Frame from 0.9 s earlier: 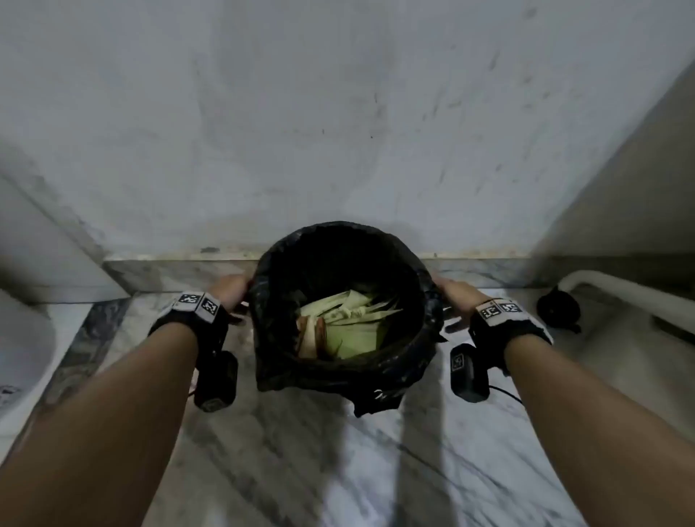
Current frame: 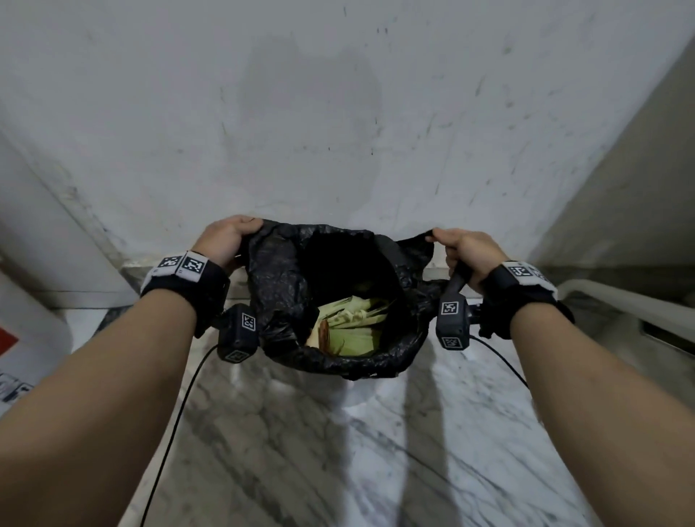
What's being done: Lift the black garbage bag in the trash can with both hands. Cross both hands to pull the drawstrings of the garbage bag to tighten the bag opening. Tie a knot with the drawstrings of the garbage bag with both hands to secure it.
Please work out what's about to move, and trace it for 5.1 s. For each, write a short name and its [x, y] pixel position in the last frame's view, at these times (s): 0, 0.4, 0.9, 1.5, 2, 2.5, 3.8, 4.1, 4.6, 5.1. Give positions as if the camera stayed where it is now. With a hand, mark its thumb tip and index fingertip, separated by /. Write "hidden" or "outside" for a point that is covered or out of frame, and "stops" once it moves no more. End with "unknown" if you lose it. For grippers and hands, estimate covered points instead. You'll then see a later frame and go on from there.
black garbage bag: [342, 302] [337, 297] [345, 326] [343, 299] [365, 294] [361, 302] [348, 303] [349, 308] [353, 304] [355, 310]
left hand: [263, 223]/[263, 227] [244, 237]/[238, 250] [191, 316]/[187, 312] [183, 200]/[186, 207] [309, 174]/[326, 155] [395, 200]/[385, 209] [284, 221]/[289, 234] [285, 239]/[278, 250] [306, 210]/[309, 212] [362, 232]/[377, 228]
right hand: [436, 230]/[428, 239] [464, 219]/[457, 230] [484, 294]/[497, 302] [495, 204]/[493, 215] [452, 211]/[431, 195] [387, 214]/[375, 180] [408, 224]/[424, 226] [428, 265]/[435, 262] [429, 208]/[441, 216] [394, 225]/[389, 201]

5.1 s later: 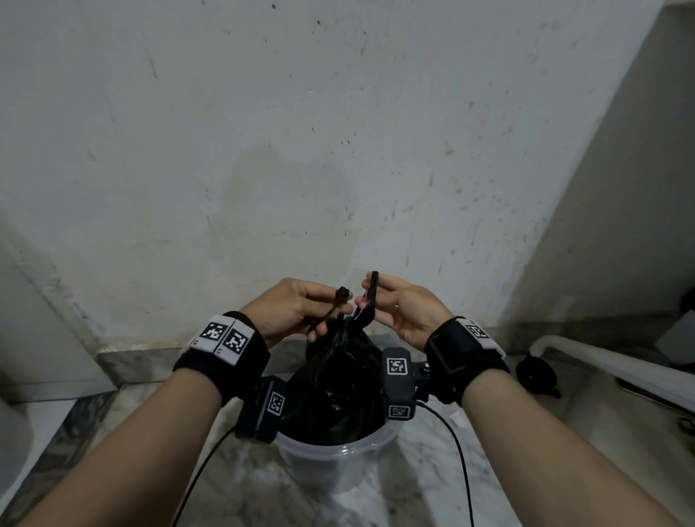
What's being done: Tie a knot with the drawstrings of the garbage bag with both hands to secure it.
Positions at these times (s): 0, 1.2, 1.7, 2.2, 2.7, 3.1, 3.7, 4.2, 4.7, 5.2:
left hand: [338, 311]/[352, 306] [299, 304]/[304, 311] [276, 320]/[265, 331] [284, 334]/[296, 344] [284, 314]/[272, 328] [279, 321]/[269, 329] [276, 336]/[270, 337] [279, 331]/[273, 333] [276, 338]/[272, 338] [268, 334]/[267, 335]
right hand: [369, 301]/[363, 279] [383, 294]/[390, 300] [386, 326]/[396, 331] [387, 317]/[398, 326] [388, 324]/[387, 328] [390, 324]/[390, 327] [404, 326]/[417, 332] [406, 318]/[416, 322] [403, 321]/[412, 325] [401, 319]/[410, 323]

